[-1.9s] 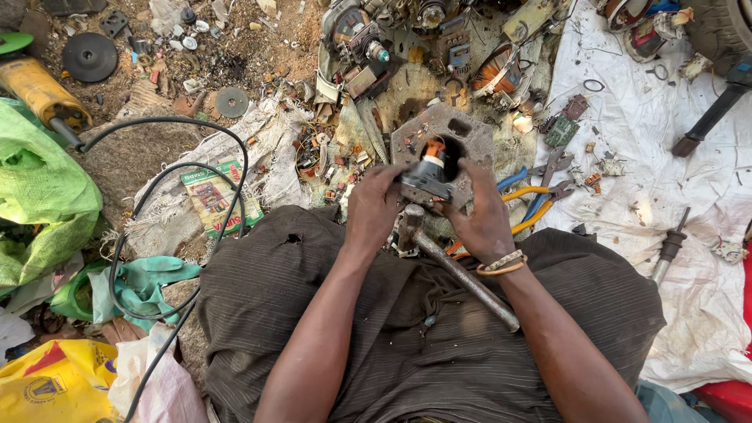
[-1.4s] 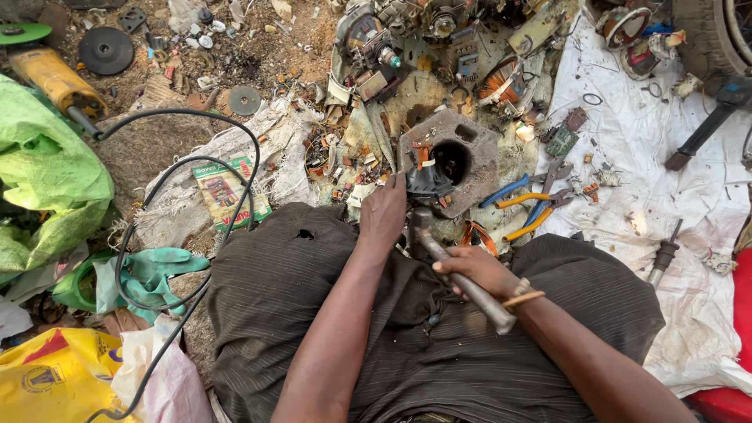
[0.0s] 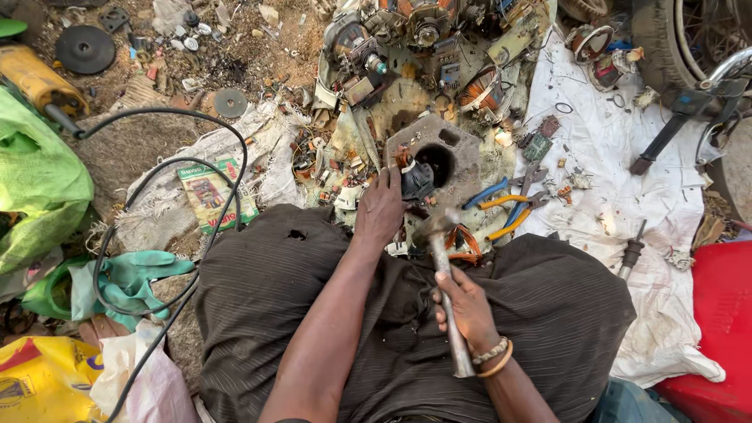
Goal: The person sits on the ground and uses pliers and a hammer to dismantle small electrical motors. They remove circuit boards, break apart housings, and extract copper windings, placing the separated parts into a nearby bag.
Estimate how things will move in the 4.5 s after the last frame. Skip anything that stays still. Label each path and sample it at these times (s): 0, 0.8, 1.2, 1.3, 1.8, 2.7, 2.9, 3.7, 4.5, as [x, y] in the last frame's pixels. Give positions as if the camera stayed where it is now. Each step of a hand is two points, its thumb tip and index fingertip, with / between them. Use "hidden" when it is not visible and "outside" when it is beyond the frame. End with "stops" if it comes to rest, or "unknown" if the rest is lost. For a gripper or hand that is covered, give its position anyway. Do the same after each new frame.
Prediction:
metal-handled hammer: [447, 282] [469, 225] [461, 257] [452, 272] [454, 294] stops
small black plastic coil housing: [414, 177] [409, 176] [411, 178] [407, 174] [421, 170] [427, 217] [425, 216] [344, 171] [388, 176]
copper winding bundle: hidden hidden hidden hidden hidden [436, 218] [434, 213] [360, 162] [406, 155]
left hand: [405, 200]/[393, 162] [380, 202]/[390, 173] [391, 205]/[390, 168] [397, 208]/[389, 167] [405, 192]/[405, 180] [415, 190]/[418, 204] [419, 190]/[428, 186] [315, 149]/[328, 146] [368, 158]/[370, 155]
right hand: [442, 276]/[435, 269] [445, 246]/[463, 212] [452, 259]/[452, 237] [448, 269]/[440, 253] [447, 239]/[471, 199] [474, 228]/[472, 202] [479, 217]/[476, 204] [534, 91]/[531, 81] [521, 176]/[500, 168]

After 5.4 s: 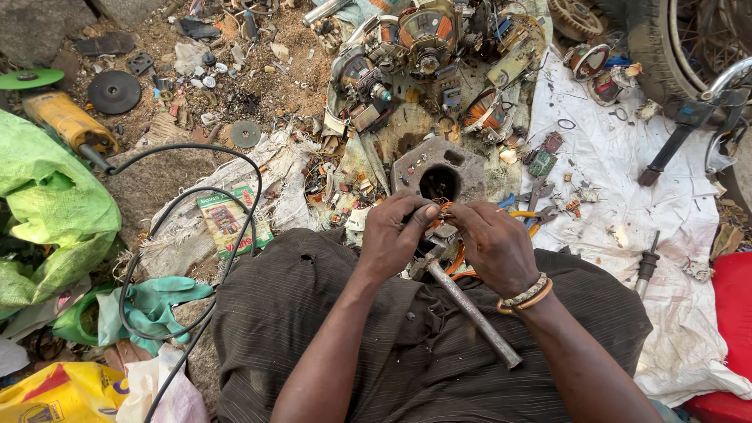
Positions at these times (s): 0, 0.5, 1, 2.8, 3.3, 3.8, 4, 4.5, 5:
small black plastic coil housing: [432, 223] [429, 230] [382, 223] hidden [394, 202] [481, 276] [458, 360] hidden hidden
left hand: [436, 209]/[435, 208] [421, 198]/[425, 204] [372, 180]/[391, 185] [396, 179]/[381, 174] [391, 195]/[382, 186] [451, 281]/[452, 229] [356, 201]/[351, 187] [341, 189]/[341, 182] [488, 272]/[478, 229]
right hand: [464, 226]/[452, 204] [458, 232]/[447, 213] [485, 221]/[482, 212] unknown

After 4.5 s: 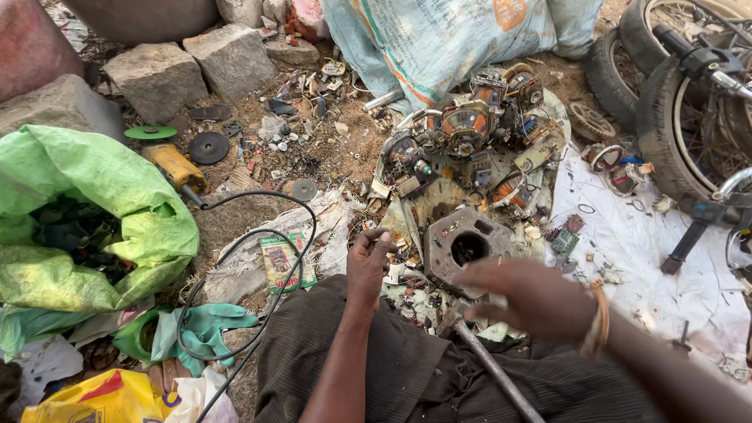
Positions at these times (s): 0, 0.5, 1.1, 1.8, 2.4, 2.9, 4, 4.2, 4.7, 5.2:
large beige copper-wound coil assembly: [466, 127] [466, 127] [466, 127] [466, 127] [466, 127] [466, 127] [466, 127] [453, 118] [470, 150] [467, 214]
left hand: [387, 238]/[386, 234] [506, 309]/[498, 274] [355, 218]/[349, 209] [339, 207]/[337, 202] [336, 201]/[334, 198] [343, 207]/[342, 202] [348, 202]/[347, 200] [351, 200]/[349, 197] [352, 203]/[353, 201] [399, 215]/[412, 221]
right hand: [477, 308]/[459, 278] [501, 289]/[497, 272] [500, 292]/[494, 287] [394, 192]/[413, 187] [373, 195]/[380, 183] [418, 240]/[417, 243] [456, 151]/[459, 139] [438, 125]/[442, 103] [457, 147]/[474, 147] [509, 185]/[494, 191]

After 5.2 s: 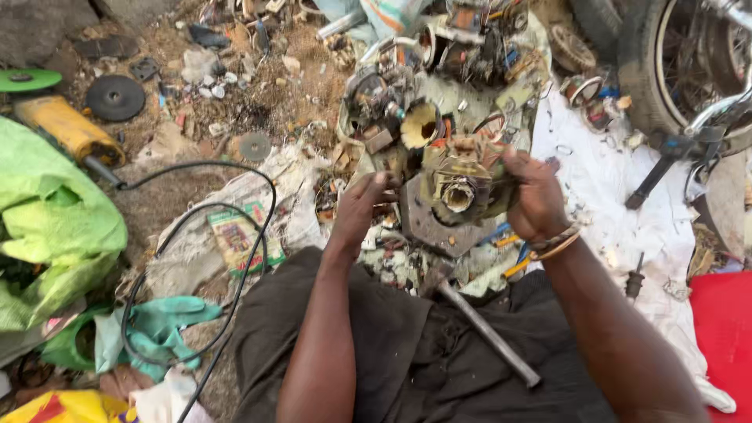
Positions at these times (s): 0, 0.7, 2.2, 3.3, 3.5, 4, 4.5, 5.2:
metal-handled hammer: [482, 329] [482, 329] [491, 305] [463, 345] [463, 345] [463, 345] [463, 345] [469, 335]
large beige copper-wound coil assembly: [461, 182] [398, 204] [380, 226] [285, 183] [298, 180] [327, 197] [361, 192] [424, 215]
round beige plastic ring collar: [458, 195] hidden hidden [382, 224] [406, 242] [524, 261] hidden hidden
left hand: [380, 184]/[393, 186] [408, 225]/[386, 209] [391, 235]/[386, 233] [288, 176]/[282, 175] [302, 175]/[293, 172] [332, 195]/[323, 202] [374, 210]/[364, 209] [425, 246]/[413, 220]
right hand: [513, 149]/[493, 154] [533, 237]/[530, 242] [485, 286]/[494, 264] [379, 222]/[377, 200] [414, 243]/[410, 214] [529, 248]/[536, 233] [445, 322]/[443, 300] [477, 400]/[470, 364]

